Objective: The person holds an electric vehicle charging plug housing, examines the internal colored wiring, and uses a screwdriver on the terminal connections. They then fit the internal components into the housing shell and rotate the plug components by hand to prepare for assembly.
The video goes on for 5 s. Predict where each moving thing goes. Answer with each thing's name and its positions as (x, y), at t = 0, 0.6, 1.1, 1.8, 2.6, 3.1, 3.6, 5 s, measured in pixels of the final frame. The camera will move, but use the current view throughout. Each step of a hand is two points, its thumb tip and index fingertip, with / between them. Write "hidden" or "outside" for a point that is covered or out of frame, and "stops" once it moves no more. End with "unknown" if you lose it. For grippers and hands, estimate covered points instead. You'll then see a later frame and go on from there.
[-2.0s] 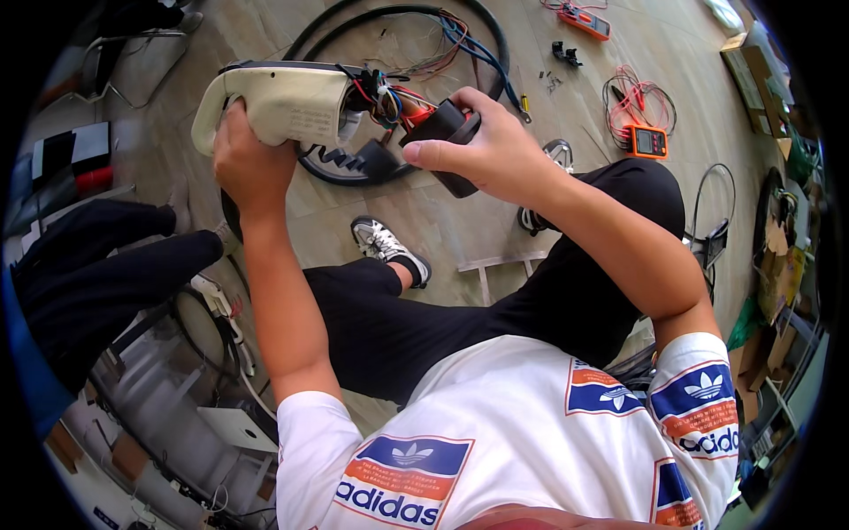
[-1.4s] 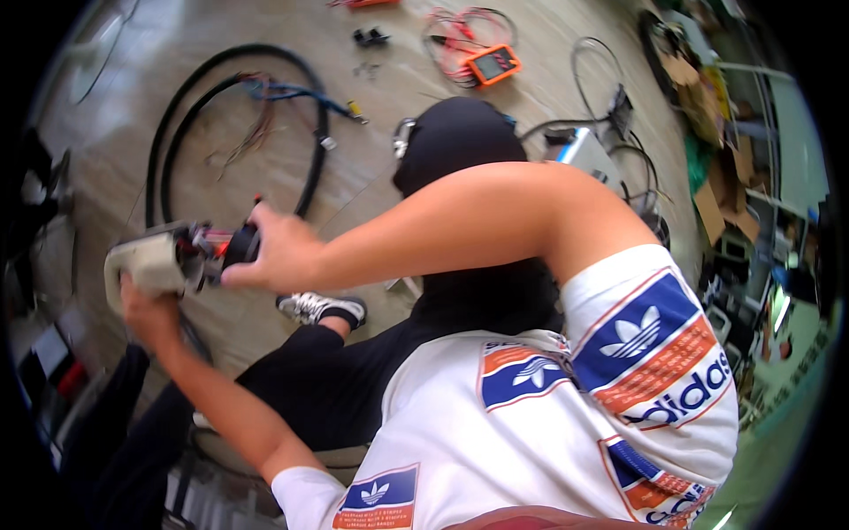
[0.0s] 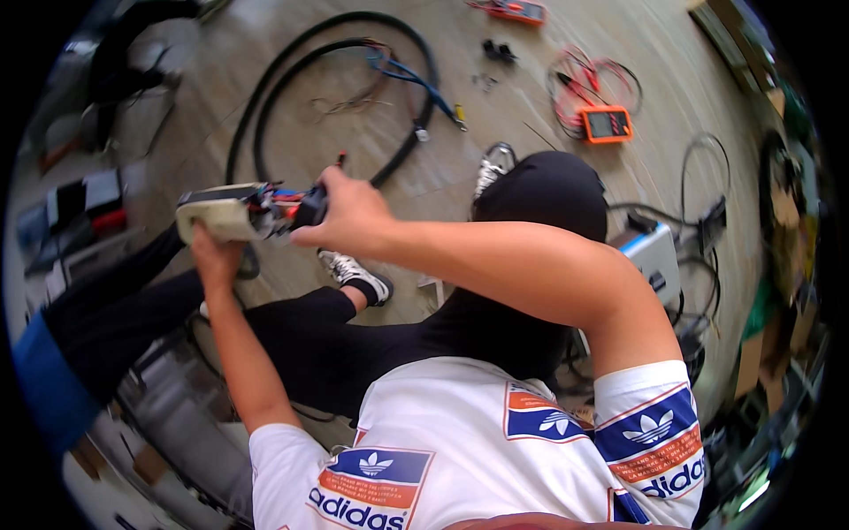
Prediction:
cream EV charging plug with exposed wiring: (228, 215) (274, 203) (256, 199) (256, 171) (309, 168) (319, 176) (328, 170) (319, 193)
left hand: (240, 228)/(211, 212) (291, 244)/(260, 220) (282, 220)/(257, 201) (349, 203)/(263, 167) (392, 264)/(310, 228) (365, 311)/(373, 304) (243, 316)/(264, 311) (348, 305)/(333, 276)
right hand: (299, 238)/(327, 194) (393, 155)/(370, 95) (334, 192)/(350, 181) (262, 86)/(247, 115) (319, 93)/(293, 122) (325, 103)/(301, 132) (336, 103)/(310, 128) (312, 169)/(308, 162)

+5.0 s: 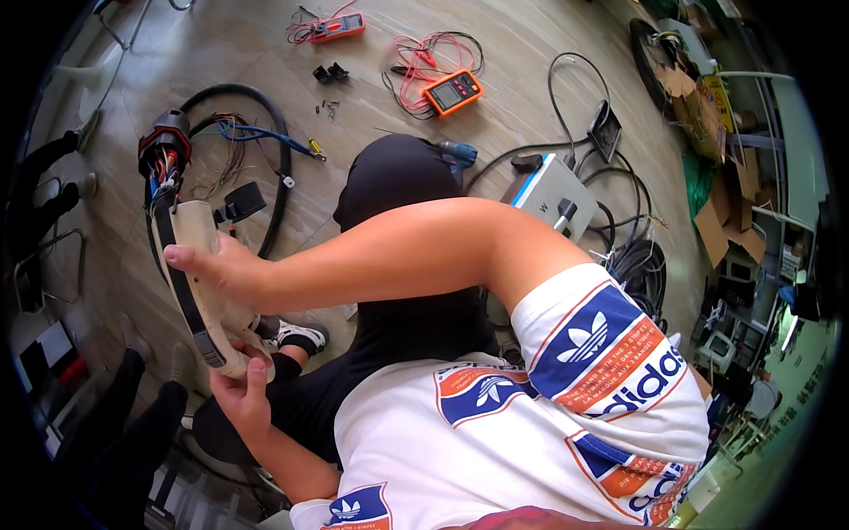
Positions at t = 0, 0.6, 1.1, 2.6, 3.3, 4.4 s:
cream EV charging plug with exposed wiring: (192, 272) (204, 238) (141, 257) (213, 134) (123, 219) (216, 282)
left hand: (257, 360)/(237, 339) (280, 313)/(250, 301) (202, 282)/(181, 278) (202, 160)/(194, 157) (190, 319)/(178, 322) (273, 332)/(277, 324)
right hand: (168, 254)/(180, 250) (171, 169)/(169, 215) (139, 99)/(96, 156) (232, 23)/(172, 81) (111, 255)/(120, 248) (230, 375)/(199, 343)

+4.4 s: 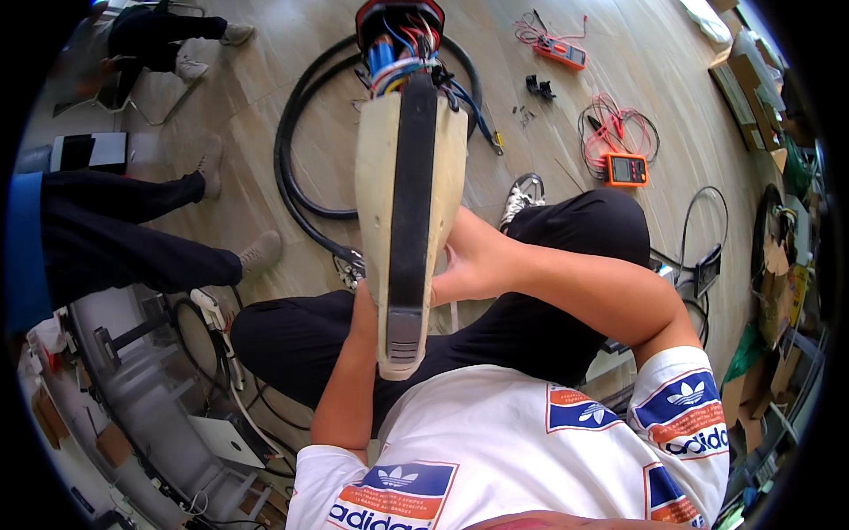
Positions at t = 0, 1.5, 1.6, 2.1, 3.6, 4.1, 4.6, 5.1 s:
cream EV charging plug with exposed wiring: (409, 199) (400, 165) (388, 177) (313, 200) (355, 249) (344, 248) (307, 235) (311, 221)
left hand: (408, 279)/(416, 275) (396, 300)/(361, 233) (369, 293)/(336, 229) (264, 303)/(210, 254) (264, 293)/(243, 280) (275, 288)/(253, 273) (274, 280)/(251, 262) (282, 273)/(263, 253)
right hand: (405, 300)/(377, 244) (388, 257)/(368, 222) (440, 246)/(440, 216) (462, 150)/(449, 43) (450, 145)/(452, 63) (444, 155)/(453, 69) (443, 161)/(459, 78) (447, 158)/(458, 74)

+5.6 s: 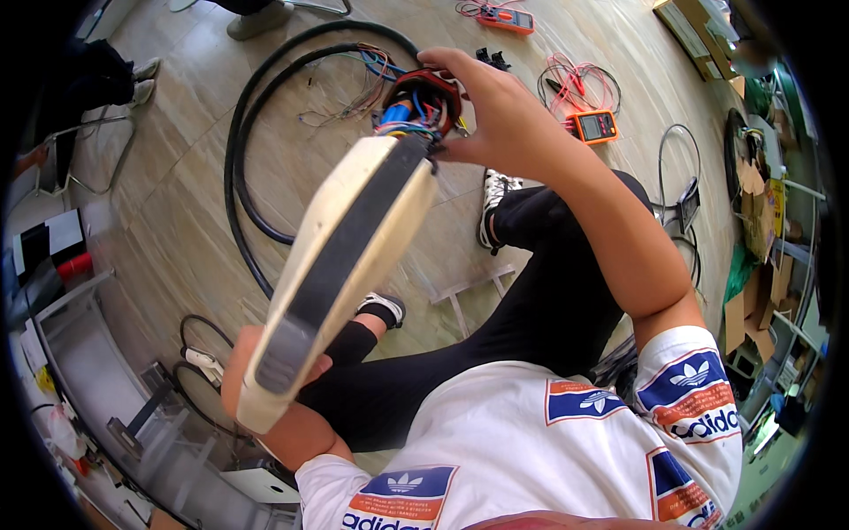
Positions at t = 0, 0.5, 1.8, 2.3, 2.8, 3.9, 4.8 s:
cream EV charging plug with exposed wiring: (352, 238) (297, 192) (407, 229) (433, 234) (429, 233) (427, 224) (430, 226)
yellow and black screwdriver: (462, 123) (462, 123) (460, 121) (460, 120) (460, 122) (487, 129) (479, 145)
left hand: (320, 358)/(284, 330) (308, 286)/(294, 275) (384, 292)/(373, 262) (408, 289)/(403, 261) (400, 286)/(400, 265) (404, 271)/(401, 261) (404, 270)/(400, 268)
right hand: (442, 141)/(426, 56) (495, 53)/(495, 32) (458, 130)/(463, 127) (457, 129)/(463, 126) (457, 130)/(462, 131) (484, 136)/(480, 131) (470, 153)/(473, 149)

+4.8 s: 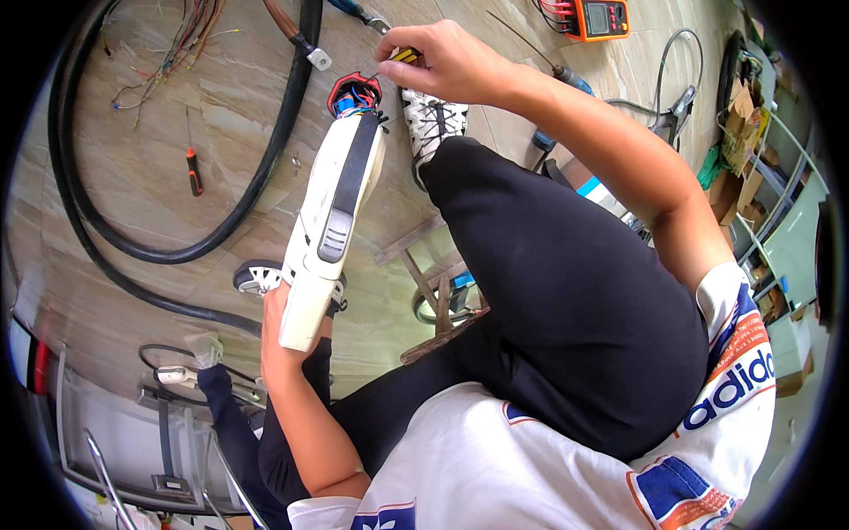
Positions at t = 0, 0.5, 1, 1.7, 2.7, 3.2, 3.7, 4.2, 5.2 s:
cream EV charging plug with exposed wiring: (338, 199) (338, 203) (335, 204) (334, 207) (336, 208) (328, 207) (324, 209) (311, 204) (310, 196)
yellow and black screwdriver: (402, 57) (395, 68) (402, 56) (417, 59) (416, 79) (410, 59) (419, 65) (416, 65) (371, 42)
left hand: (320, 291)/(314, 281) (325, 286)/(317, 283) (325, 287)/(317, 286) (326, 289)/(316, 289) (320, 304)/(318, 282) (324, 290)/(313, 282) (317, 293)/(310, 281) (305, 293)/(299, 290) (304, 287)/(298, 284)
right hand: (385, 72)/(390, 61) (362, 82)/(374, 80) (369, 73)/(365, 84) (386, 77)/(366, 82) (392, 87)/(367, 83) (380, 77)/(363, 85) (384, 81)/(360, 88) (382, 81)/(357, 87) (352, 72)/(342, 80)

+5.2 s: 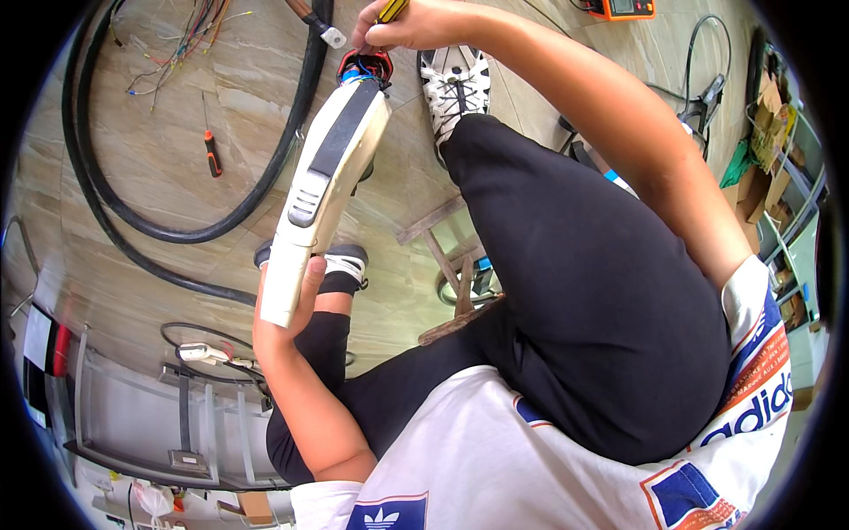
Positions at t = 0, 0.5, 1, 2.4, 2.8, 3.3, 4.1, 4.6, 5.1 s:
cream EV charging plug with exposed wiring: (330, 166) (332, 167) (334, 170) (297, 173) (315, 171) (331, 172) stops
yellow and black screwdriver: (390, 11) (378, 7) (395, 15) (437, 44) (415, 27) (401, 29) (416, 34) (408, 40) (394, 22)
left hand: (321, 258)/(316, 254) (321, 258)/(318, 254) (327, 258)/(320, 253) (293, 256)/(294, 272) (306, 262)/(304, 259) (324, 261)/(319, 255) stops
right hand: (372, 40)/(362, 48) (358, 32)/(354, 45) (371, 43)/(359, 52) (404, 56)/(393, 57) (389, 47)/(387, 44) (383, 49)/(377, 48) (382, 51)/(376, 46) (378, 56)/(369, 50) (377, 45)/(370, 48)

